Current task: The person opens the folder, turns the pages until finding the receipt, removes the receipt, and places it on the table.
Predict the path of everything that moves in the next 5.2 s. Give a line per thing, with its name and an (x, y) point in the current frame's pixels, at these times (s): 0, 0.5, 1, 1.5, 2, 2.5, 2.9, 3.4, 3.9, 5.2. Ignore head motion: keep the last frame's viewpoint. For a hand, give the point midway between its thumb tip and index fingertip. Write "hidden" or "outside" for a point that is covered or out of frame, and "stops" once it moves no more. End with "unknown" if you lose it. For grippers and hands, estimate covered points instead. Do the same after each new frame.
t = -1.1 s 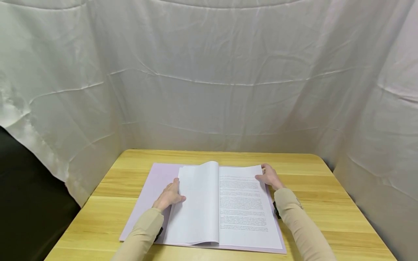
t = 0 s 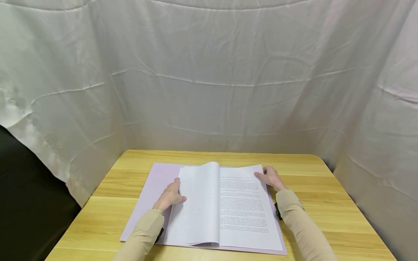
white sheet with dense small print: (247, 207) (246, 206) (246, 206) (245, 205) (241, 204) (234, 205) (232, 202) (230, 202) (224, 201) (209, 200)
left hand: (183, 189) (184, 186) (188, 182) (196, 177) (204, 176) (214, 178) (218, 178) (217, 176) (211, 179) (198, 181)
right hand: (259, 175) (255, 173) (254, 175) (255, 175) (251, 178) (243, 185) (239, 187) (235, 189) (235, 187) (249, 175)

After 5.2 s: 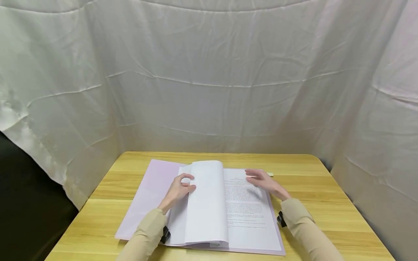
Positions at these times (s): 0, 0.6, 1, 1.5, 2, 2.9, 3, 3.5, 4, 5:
white sheet with dense small print: (207, 202) (198, 203) (196, 204) stops
white sheet with short printed paragraphs: (249, 209) (249, 209) (249, 209) (249, 209) (249, 209) (249, 209) (249, 209) (249, 209) (249, 209) (239, 205)
left hand: (196, 183) (187, 187) (186, 190) (190, 197) stops
right hand: (247, 175) (250, 177) (251, 177) (251, 176) (253, 174) (253, 174) (253, 175) (253, 175) (251, 176) (256, 172)

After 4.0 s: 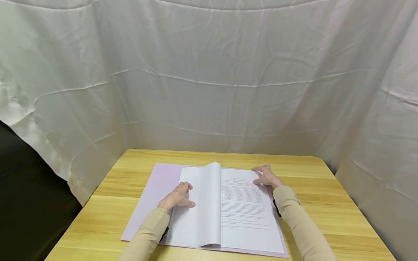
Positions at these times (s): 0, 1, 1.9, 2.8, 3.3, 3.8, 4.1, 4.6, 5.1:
white sheet with short printed paragraphs: (248, 209) (249, 208) (248, 206) (247, 206) (241, 206) (237, 205) (233, 202) (224, 202) (219, 200)
left hand: (194, 197) (194, 197) (196, 191) (201, 186) (208, 187) (213, 187) (216, 186) (215, 185) (206, 184)
right hand: (254, 176) (259, 173) (256, 169) (255, 175) (251, 182) (246, 187) (242, 190) (238, 194) (245, 189)

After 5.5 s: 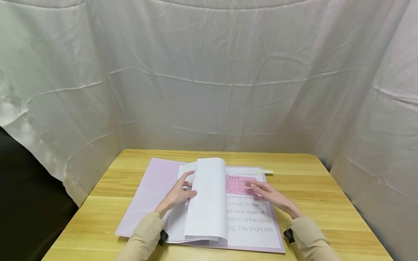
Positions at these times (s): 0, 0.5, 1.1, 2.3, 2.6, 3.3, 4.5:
white sheet with short printed paragraphs: (208, 199) (198, 200) (195, 202) stops
left hand: (196, 182) (189, 189) (184, 194) (183, 195) (185, 195) (189, 195) (188, 195)

